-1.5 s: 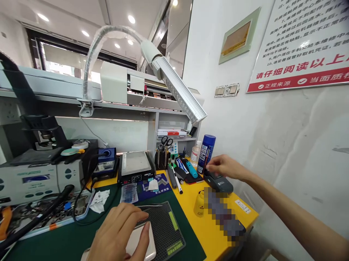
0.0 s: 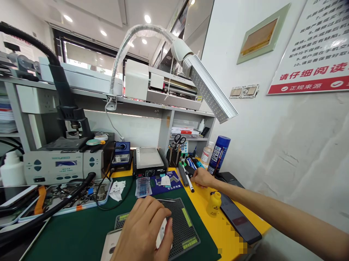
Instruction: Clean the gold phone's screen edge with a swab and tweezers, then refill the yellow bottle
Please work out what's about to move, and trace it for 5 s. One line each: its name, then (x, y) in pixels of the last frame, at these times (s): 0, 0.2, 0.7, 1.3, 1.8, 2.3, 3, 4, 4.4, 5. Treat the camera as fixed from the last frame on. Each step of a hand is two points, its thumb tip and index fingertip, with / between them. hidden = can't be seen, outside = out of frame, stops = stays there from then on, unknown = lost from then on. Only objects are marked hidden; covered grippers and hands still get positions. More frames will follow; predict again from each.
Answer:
small translucent bottle stopper: hidden hidden hidden hidden hidden hidden hidden (179, 226) (179, 225) (195, 227)
left hand: (166, 217)/(172, 218) (167, 218)/(173, 219) (167, 219)/(173, 222) (168, 219)/(175, 221) (167, 218)/(174, 222) (167, 219)/(175, 222) (166, 189)/(165, 192) (171, 234)/(185, 224) (175, 231)/(175, 232) (196, 235)/(193, 225)
right hand: (191, 182)/(192, 182) (191, 180)/(192, 180) (189, 177)/(191, 175) (190, 175)/(191, 172) (189, 173)/(190, 169) (187, 170)/(187, 166) (179, 169)/(176, 171) (179, 201)/(171, 208) (183, 201)/(175, 214) (199, 221)/(195, 228)

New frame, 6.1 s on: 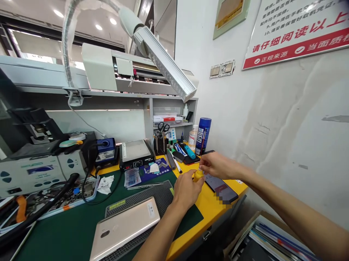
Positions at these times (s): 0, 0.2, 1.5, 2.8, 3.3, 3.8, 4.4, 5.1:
left hand: (203, 177)/(200, 175) (203, 177)/(199, 174) (205, 181)/(197, 171) (206, 152)/(208, 156) (216, 162)/(212, 171) (205, 177)/(199, 163) (204, 180)/(199, 178) (203, 181)/(199, 177)
right hand: (200, 167)/(203, 171) (200, 168)/(203, 171) (203, 164)/(200, 170) (212, 167)/(214, 173) (203, 180)/(202, 174) (203, 169)/(198, 165) (198, 171)/(198, 171) (198, 172)/(203, 173)

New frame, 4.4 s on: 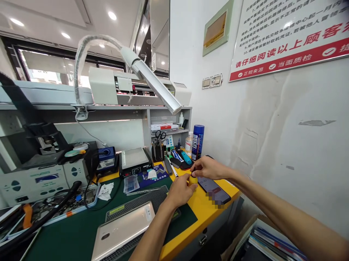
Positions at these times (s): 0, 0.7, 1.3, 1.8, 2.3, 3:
right hand: (191, 174)/(192, 174) (191, 176)/(196, 176) (191, 178)/(196, 178) (189, 176)/(199, 178) (189, 176)/(193, 181) (191, 176)/(193, 179)

